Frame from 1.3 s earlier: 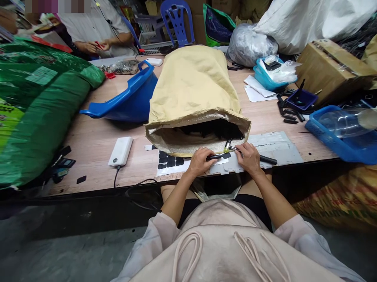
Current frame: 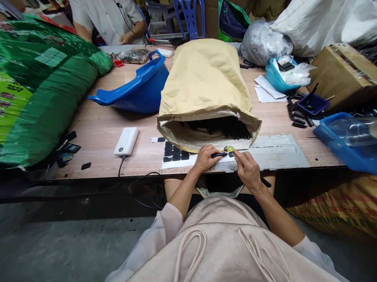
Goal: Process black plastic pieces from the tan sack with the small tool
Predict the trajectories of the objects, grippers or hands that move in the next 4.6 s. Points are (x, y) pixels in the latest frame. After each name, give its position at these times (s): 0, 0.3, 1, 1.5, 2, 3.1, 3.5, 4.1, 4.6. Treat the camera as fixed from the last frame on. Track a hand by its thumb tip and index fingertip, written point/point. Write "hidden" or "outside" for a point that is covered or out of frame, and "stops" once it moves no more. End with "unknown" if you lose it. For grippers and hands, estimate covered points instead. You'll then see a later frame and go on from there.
small black-handled mallet with yellow tip: (249, 168) (251, 168) (258, 156) (259, 157) (258, 157) (258, 156) (259, 158) (245, 167) (248, 166)
black plastic piece: (219, 154) (219, 154) (218, 153) (230, 184) hidden hidden hidden hidden hidden
left hand: (221, 157)/(221, 154) (220, 157)/(221, 154) (220, 154)/(219, 154) (229, 184)/(230, 182) (227, 192)/(228, 189) (221, 155)/(220, 152) stops
right hand: (237, 159)/(231, 150) (238, 158)/(233, 150) (244, 150)/(242, 147) (244, 150)/(242, 147) (244, 150)/(242, 147) (244, 150)/(242, 147) (245, 149)/(242, 146) (231, 158)/(226, 150) (235, 156)/(230, 149)

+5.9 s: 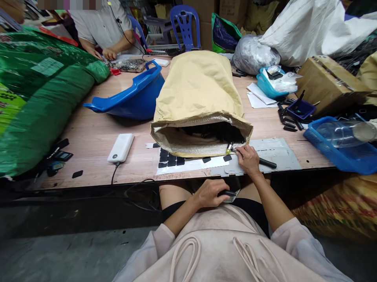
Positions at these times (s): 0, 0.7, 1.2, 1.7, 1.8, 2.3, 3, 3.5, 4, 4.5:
small black-handled mallet with yellow tip: (252, 157) (252, 158) (252, 157) (252, 157) (252, 157) (240, 168) (240, 168) (242, 168) (248, 157) (248, 157)
left hand: (228, 194)/(228, 190) (222, 159)/(224, 159) (204, 132)/(203, 132) (216, 157)/(215, 153) (216, 157)/(215, 153) (216, 157)/(216, 154) (216, 158)/(216, 154) (216, 158)/(216, 154) (208, 146)/(210, 154) (207, 147)/(208, 156)
right hand: (238, 152)/(235, 149) (238, 152)/(235, 149) (238, 151)/(235, 149) (238, 151)/(235, 148) (238, 151)/(235, 148) (228, 158)/(223, 152) (228, 158)/(223, 152) (230, 157)/(225, 151) (234, 152)/(230, 148) (231, 152)/(230, 149)

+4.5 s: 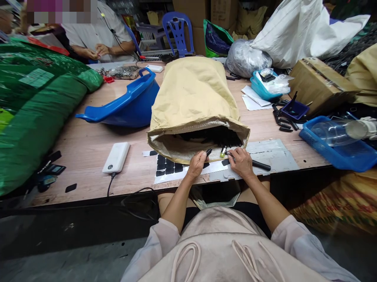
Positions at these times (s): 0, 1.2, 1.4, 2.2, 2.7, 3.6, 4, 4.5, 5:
small black-handled mallet with yellow tip: (246, 160) (246, 158) (246, 158) (246, 160) (246, 159) (246, 160) (246, 159) (240, 177) (242, 175)
black plastic piece: (207, 154) (210, 156) (210, 157) (213, 164) (214, 192) hidden hidden hidden hidden
black plastic piece: hidden hidden hidden hidden hidden (205, 143) (212, 166) stops
left hand: (205, 152)/(207, 161) (210, 156)/(208, 161) (210, 155)/(209, 161) (215, 167)/(214, 170) (218, 191)/(219, 186) (206, 146)/(206, 144) (214, 169)/(212, 165) stops
right hand: (230, 155)/(228, 152) (229, 153)/(229, 152) (229, 153)/(229, 152) (230, 154)/(230, 152) (229, 154)/(229, 152) (230, 153)/(229, 153) (232, 153)/(229, 151) (224, 167)/(219, 161) (226, 167)/(220, 160)

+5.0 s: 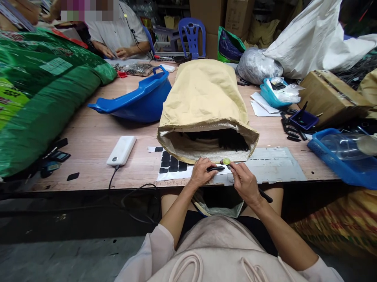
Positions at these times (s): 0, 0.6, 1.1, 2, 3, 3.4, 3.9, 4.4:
small black-handled mallet with yellow tip: (248, 181) (255, 163) (254, 163) (254, 162) (254, 167) (246, 177) (250, 180) (255, 162)
black plastic piece: (216, 168) (216, 168) (222, 203) hidden hidden hidden hidden hidden
left hand: (216, 171)/(216, 168) (217, 170)/(217, 167) (222, 205)/(223, 203) (225, 137)/(221, 141) (219, 168)/(218, 165) stops
right hand: (232, 170)/(226, 163) (239, 158)/(235, 155) (238, 159)/(235, 156) (238, 158)/(234, 156) (238, 159)/(233, 155) (230, 168)/(224, 161) (235, 168)/(229, 161) (239, 158)/(235, 155)

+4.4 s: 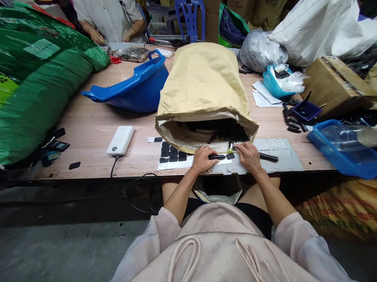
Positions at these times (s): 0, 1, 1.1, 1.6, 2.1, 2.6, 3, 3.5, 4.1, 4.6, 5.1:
small black-handled mallet with yellow tip: (254, 153) (253, 153) (253, 154) (253, 153) (254, 153) (246, 166) (247, 167) (254, 155) (251, 152) stops
black plastic piece: hidden hidden hidden hidden (217, 157) (218, 156) (218, 156) (217, 156) (222, 163) hidden hidden
left hand: (217, 160)/(217, 155) (216, 194)/(216, 189) (219, 198)/(220, 193) (213, 137)/(213, 135) (218, 159)/(218, 156) (218, 158)/(219, 155) (218, 159)/(219, 155) (217, 159)/(218, 155) (222, 167)/(223, 164) (215, 194)/(217, 190) (222, 138)/(224, 140)
right hand: (238, 149)/(234, 146) (237, 150)/(234, 147) (237, 149)/(234, 147) (237, 150)/(234, 147) (237, 148)/(234, 146) (230, 156)/(223, 149) (229, 158)/(223, 151) (237, 148)/(232, 144) (234, 149)/(231, 148) stops

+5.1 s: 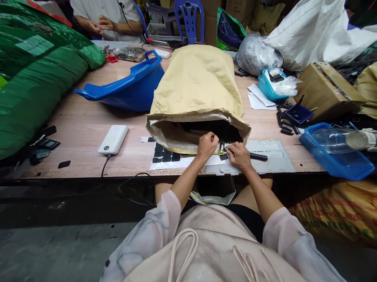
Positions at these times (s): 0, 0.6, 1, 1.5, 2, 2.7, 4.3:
small black-handled mallet with yellow tip: (244, 153) (244, 154) (244, 158) (236, 170) (240, 170) (245, 156) (246, 156)
left hand: (217, 139)/(218, 141) (211, 160)/(212, 156) (213, 161)/(214, 156) (213, 159)/(214, 156) (212, 159)/(214, 155) (213, 160)/(212, 157) (212, 122)/(211, 124)
right hand: (228, 150)/(225, 149) (228, 150)/(225, 149) (228, 152)/(223, 146) (221, 161)/(215, 153) (225, 161)/(219, 154) (228, 152)/(226, 151) (229, 151)/(228, 150)

